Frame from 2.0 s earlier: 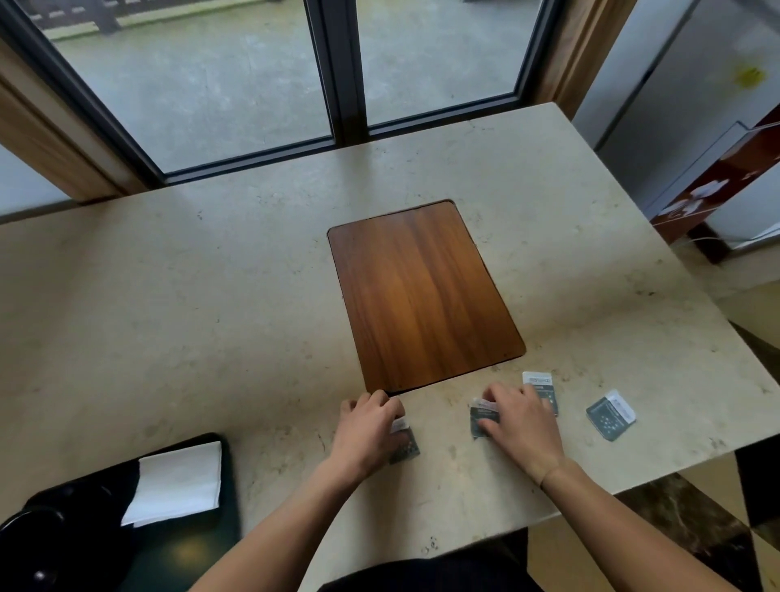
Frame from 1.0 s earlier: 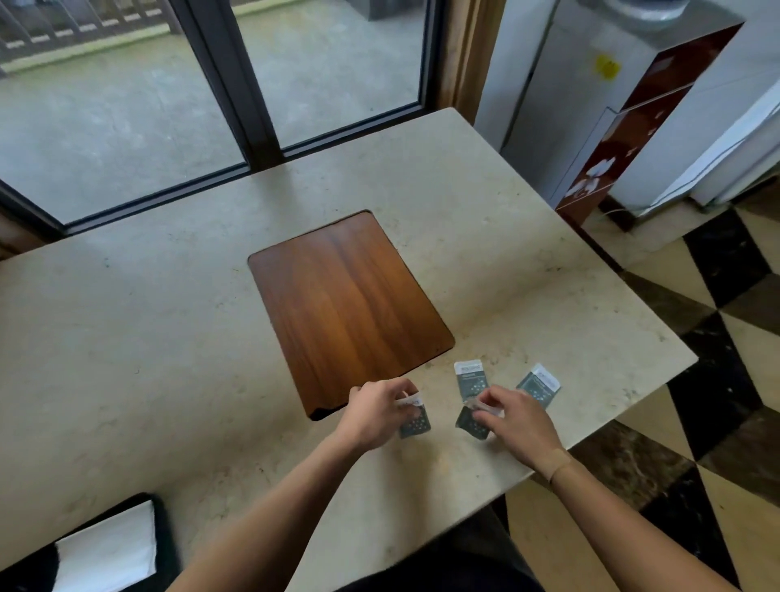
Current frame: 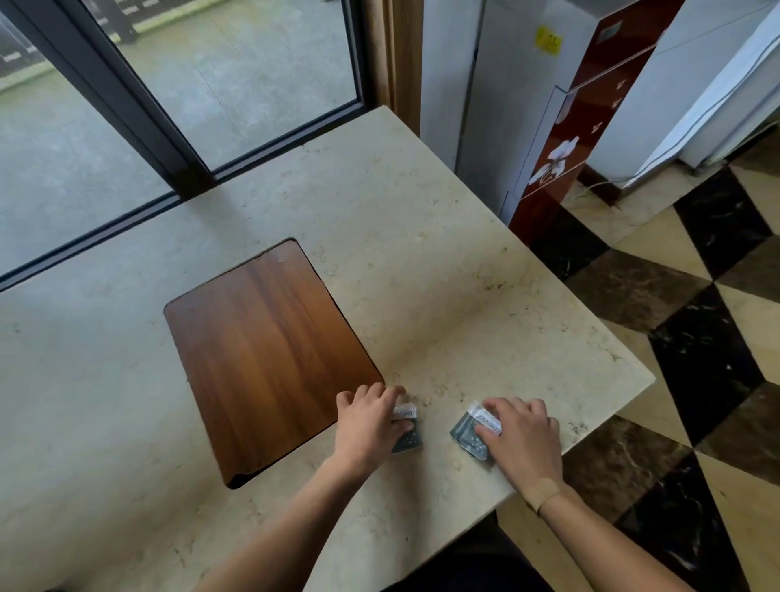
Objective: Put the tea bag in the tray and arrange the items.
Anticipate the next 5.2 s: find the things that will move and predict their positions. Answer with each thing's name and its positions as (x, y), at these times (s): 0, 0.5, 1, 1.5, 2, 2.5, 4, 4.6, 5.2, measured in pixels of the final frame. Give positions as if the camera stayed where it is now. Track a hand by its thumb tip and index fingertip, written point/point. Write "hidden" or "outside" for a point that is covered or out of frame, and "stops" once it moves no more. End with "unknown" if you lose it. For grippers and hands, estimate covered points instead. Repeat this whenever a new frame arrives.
green and white tea bag: (406, 427) (408, 431) (393, 446) (324, 504) outside outside outside outside outside
green and white tea bag: (477, 431) (474, 434) (463, 440) (381, 487) outside outside outside outside outside
left hand: (411, 417)/(404, 389) (411, 417)/(399, 403) (396, 434)/(386, 425) (323, 501)/(313, 494) outside outside outside outside outside
right hand: (477, 418)/(483, 399) (477, 420)/(484, 418) (466, 427)/(462, 426) (383, 469)/(377, 463) outside outside outside outside outside

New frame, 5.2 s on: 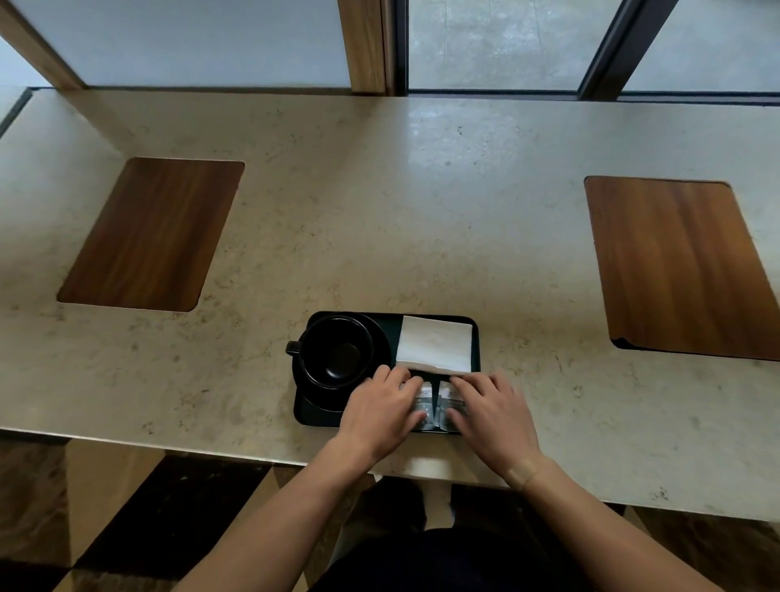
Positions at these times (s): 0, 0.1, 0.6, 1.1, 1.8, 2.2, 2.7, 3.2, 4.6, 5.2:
left hand: (426, 407)/(419, 374) (425, 406)/(419, 373) (386, 397)/(385, 372) (289, 368)/(283, 352) (300, 369)/(293, 348) (302, 340)/(308, 317) (306, 367)/(292, 343) (299, 359)/(300, 336) (296, 350)/(309, 323) (307, 327)/(325, 312)
right hand: (449, 413)/(456, 382) (449, 413)/(456, 382) (425, 394)/(430, 371) (397, 360)/(395, 335) (387, 351)/(395, 354) (378, 368)/(392, 379) (380, 309)/(376, 297) (382, 339)/(390, 337) (389, 369)/(390, 352) (372, 392)/(396, 382)

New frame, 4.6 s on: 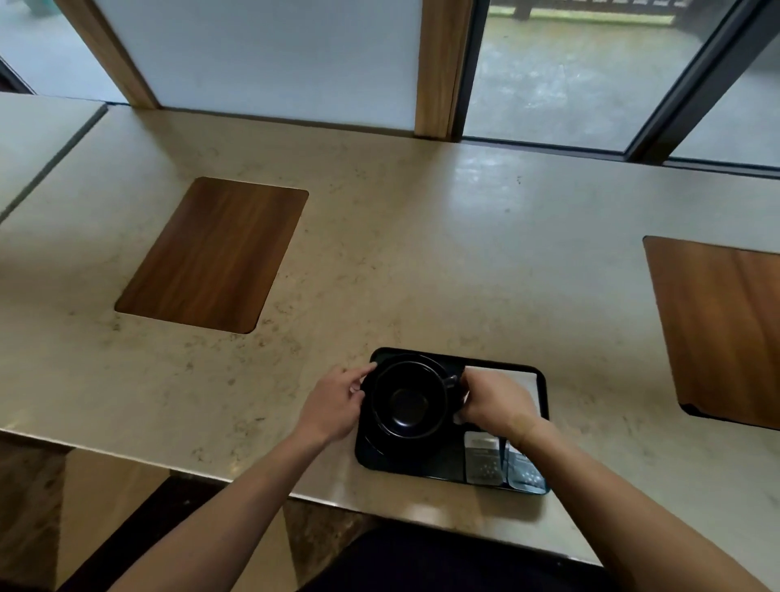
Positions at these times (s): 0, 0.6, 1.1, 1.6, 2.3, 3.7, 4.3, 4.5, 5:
left hand: (361, 386)/(375, 359) (375, 363)/(393, 349) (366, 382)/(379, 357) (366, 382)/(379, 356) (372, 354)/(376, 338) (490, 401)/(492, 369) (504, 396)/(499, 367) (498, 400)/(502, 370) (498, 401)/(502, 367)
right hand: (457, 416)/(460, 398) (441, 439)/(466, 430) (447, 428)/(466, 417) (448, 426)/(465, 416) (495, 412)/(504, 404) (521, 422)/(523, 400) (518, 418)/(521, 395) stops

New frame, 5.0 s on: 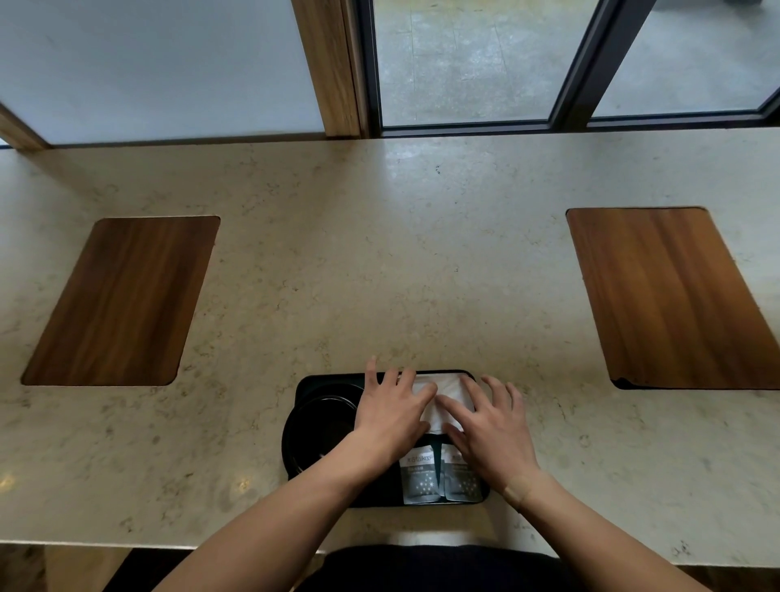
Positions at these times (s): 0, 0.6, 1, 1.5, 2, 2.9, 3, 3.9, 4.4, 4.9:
left hand: (427, 414)/(429, 377) (426, 409)/(430, 373) (407, 444)/(408, 423) (390, 506)/(393, 493) (396, 497)/(400, 472) (395, 502)/(402, 476) (395, 502)/(402, 476) (397, 501)/(401, 477) (456, 475)/(446, 441) (439, 461)/(442, 439)
right hand: (448, 429)/(448, 400) (454, 429)/(456, 400) (452, 470)/(452, 448) (442, 516)/(446, 492) (435, 495)/(434, 474) (433, 496)/(427, 469) (433, 494)/(427, 466) (437, 501)/(431, 475) (465, 483)/(471, 437) (468, 482)/(472, 431)

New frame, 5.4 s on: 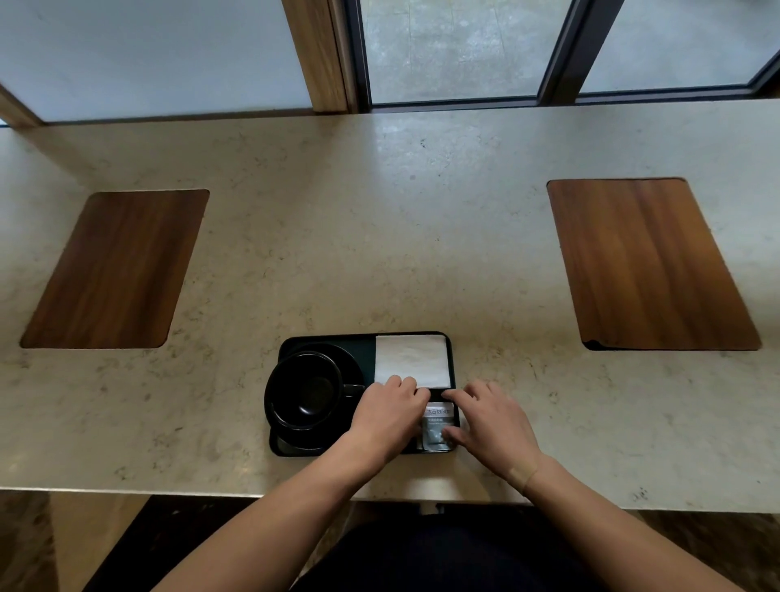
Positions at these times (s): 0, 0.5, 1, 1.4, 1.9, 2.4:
left hand: (417, 416)/(418, 391) (411, 420)/(409, 411) (417, 423)/(422, 415) (408, 415)/(411, 402) (417, 417)/(416, 397) (419, 420)/(415, 395)

